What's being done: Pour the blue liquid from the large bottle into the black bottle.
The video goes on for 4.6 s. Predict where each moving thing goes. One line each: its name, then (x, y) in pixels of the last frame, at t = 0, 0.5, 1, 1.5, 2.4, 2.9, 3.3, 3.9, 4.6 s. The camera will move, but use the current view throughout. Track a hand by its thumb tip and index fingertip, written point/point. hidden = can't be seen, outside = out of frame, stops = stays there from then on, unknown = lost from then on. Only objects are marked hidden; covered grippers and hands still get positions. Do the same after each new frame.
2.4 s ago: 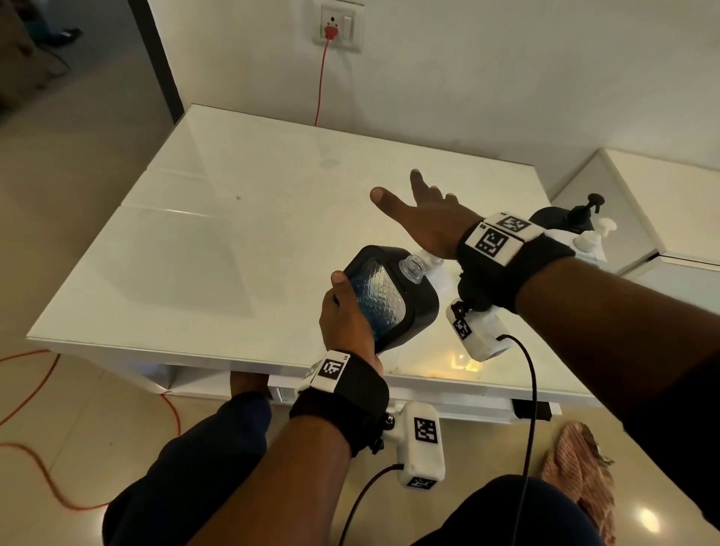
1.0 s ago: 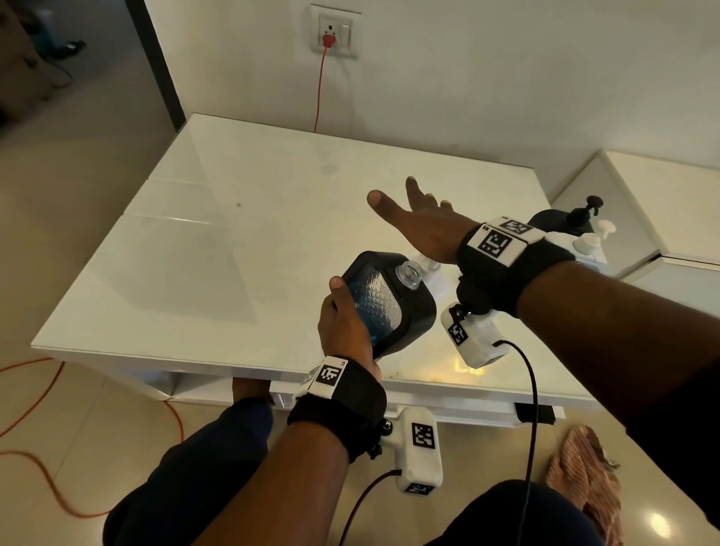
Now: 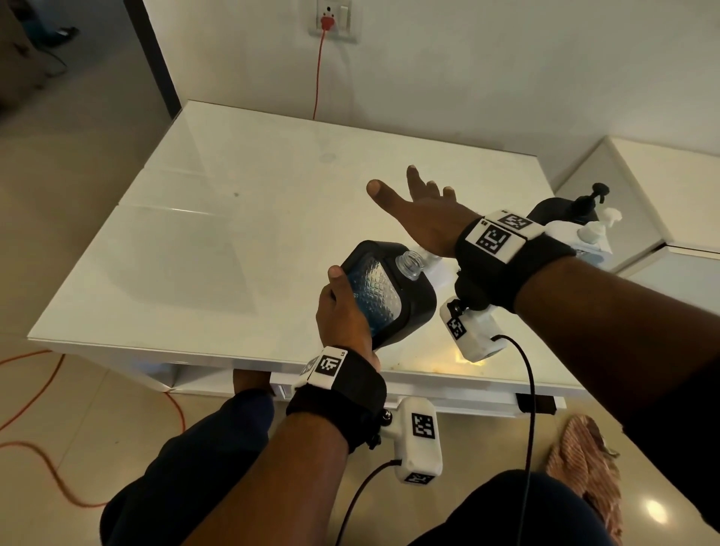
right hand: (371, 184)/(412, 169) (369, 184)/(412, 171) (369, 183)/(413, 167) (370, 184)/(412, 165) (370, 182)/(413, 165) (372, 184)/(415, 167) (375, 180)/(417, 165) (374, 183)/(418, 166) (381, 168)/(419, 167)

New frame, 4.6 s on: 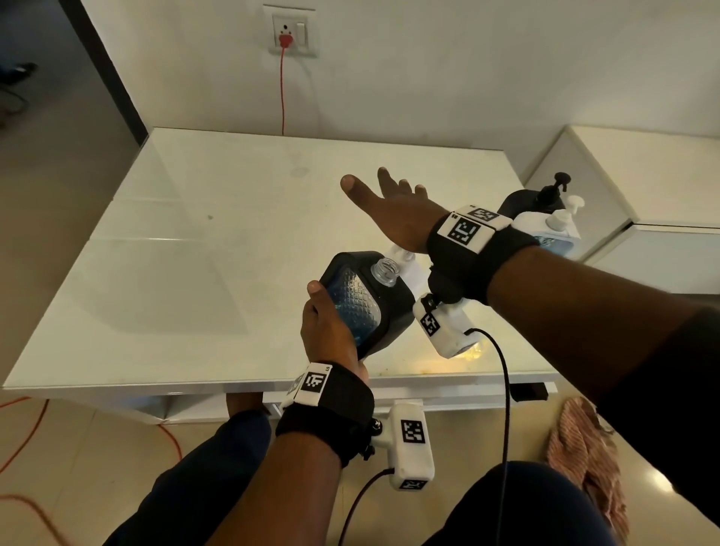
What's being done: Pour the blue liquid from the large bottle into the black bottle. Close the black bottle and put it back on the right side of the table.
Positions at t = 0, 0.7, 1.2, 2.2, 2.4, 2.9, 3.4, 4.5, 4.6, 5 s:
black square soap bottle with clear window: (367, 302) (370, 304) (334, 291) (366, 321) (357, 313) (275, 277) (271, 273) (286, 251) (296, 254) (303, 253)
black pump cap with tube: hidden hidden (457, 278) (457, 274) (486, 237) (266, 242) (247, 223) (332, 77) (315, 61) (293, 65)
left hand: (308, 281)/(333, 289) (313, 281)/(337, 286) (273, 297)/(310, 279) (304, 303)/(346, 285) (293, 295)/(336, 276) (198, 288)/(244, 253) (218, 232)/(242, 239) (250, 231)/(244, 219) (260, 237)/(253, 222) (271, 242)/(265, 221)
right hand: (345, 181)/(384, 175) (361, 153)/(378, 163) (415, 139)/(417, 130) (461, 284)/(477, 280) (480, 256)/(491, 263) (280, 268)/(302, 256) (277, 247)/(303, 240) (348, 49)/(361, 85) (330, 26)/(352, 71) (306, 30)/(340, 80)

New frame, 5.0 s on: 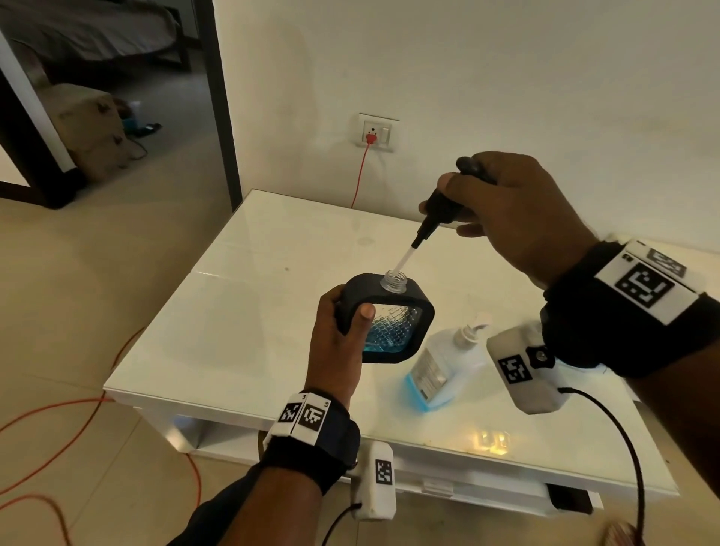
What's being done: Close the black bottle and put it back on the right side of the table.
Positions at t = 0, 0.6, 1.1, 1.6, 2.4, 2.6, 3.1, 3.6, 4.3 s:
black square soap bottle with clear window: (387, 319) (393, 316) (395, 313) (398, 312) (399, 312) (397, 311) (399, 317) (405, 316) (396, 317)
black pump cap with tube: (442, 206) (399, 260) (400, 254) (403, 255) (403, 255) (401, 256) (398, 259) (406, 259) (393, 262)
left hand: (370, 307)/(355, 286) (380, 298)/(359, 283) (368, 292)/(361, 279) (375, 289)/(361, 279) (376, 289)/(363, 278) (370, 294)/(361, 278) (373, 295)/(369, 286) (384, 295)/(374, 287) (399, 305)/(372, 287)
right hand: (440, 176)/(448, 201) (431, 262)/(414, 245) (382, 272)/(399, 254) (400, 273)/(397, 248) (395, 273)/(409, 258) (408, 274)/(396, 248) (400, 271)/(392, 257) (406, 274)/(393, 264) (386, 281)/(378, 277)

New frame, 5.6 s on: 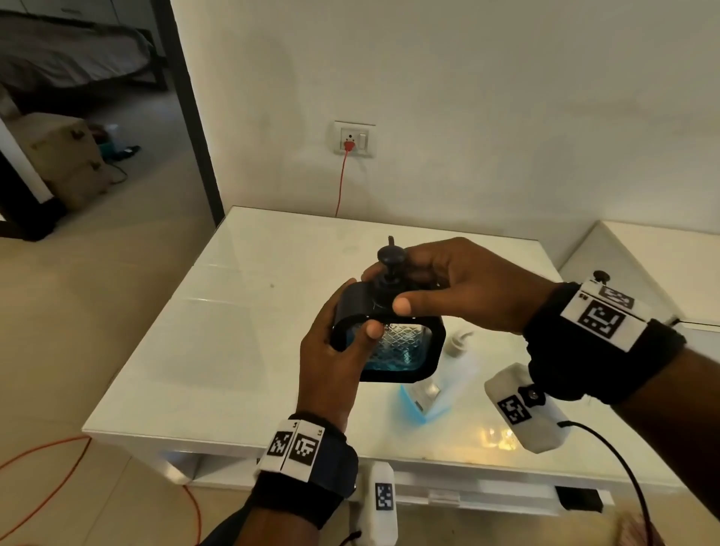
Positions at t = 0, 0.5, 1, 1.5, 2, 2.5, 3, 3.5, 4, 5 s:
black square soap bottle with clear window: (389, 333) (450, 398) (603, 450) (615, 380) (596, 360) (588, 358) (596, 353) (597, 354) (627, 360) (627, 360)
black pump cap with tube: (389, 277) (444, 306) (642, 385) (632, 354) (616, 339) (605, 338) (607, 335) (609, 334) (613, 334) (621, 333)
large translucent pump bottle: (434, 383) (434, 383) (434, 383) (434, 383) (434, 383) (434, 383) (434, 383) (434, 383) (434, 383) (512, 375)
left hand: (379, 318)/(352, 279) (443, 347)/(448, 345) (608, 424)/(585, 411) (572, 432)/(549, 404) (573, 436)/(554, 410) (592, 396)/(536, 334) (611, 377)/(571, 306) (595, 381)/(541, 303) (557, 420)/(556, 385) (498, 402)/(464, 334)
right hand: (397, 306)/(375, 274) (479, 334)/(440, 276) (656, 442)/(610, 373) (631, 388)/(639, 353) (612, 367)/(622, 339) (608, 369)/(622, 326) (600, 371)/(606, 317) (611, 380)/(622, 320) (631, 352)/(630, 324) (526, 376)/(529, 342)

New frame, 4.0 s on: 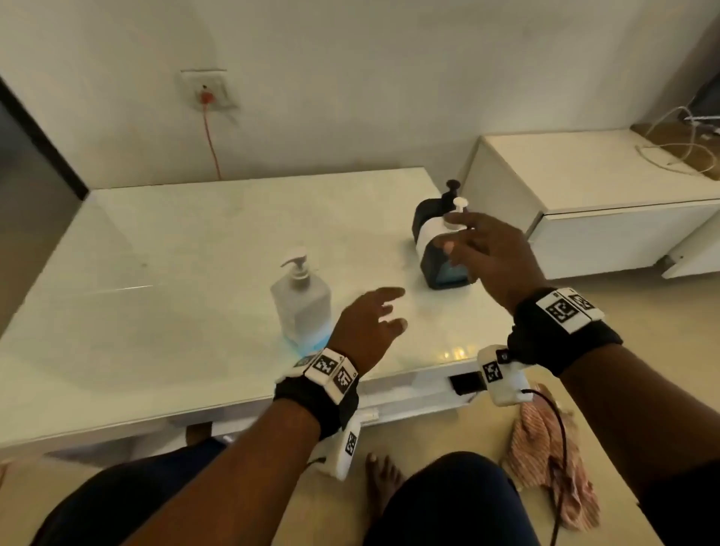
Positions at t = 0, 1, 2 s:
large translucent pump bottle: (303, 308) (372, 293) (475, 278)
left hand: (403, 320)/(403, 291) (357, 319)/(325, 266) (469, 300)/(449, 276)
right hand: (446, 244)/(445, 220) (373, 290)/(379, 258) (493, 284)/(493, 243)

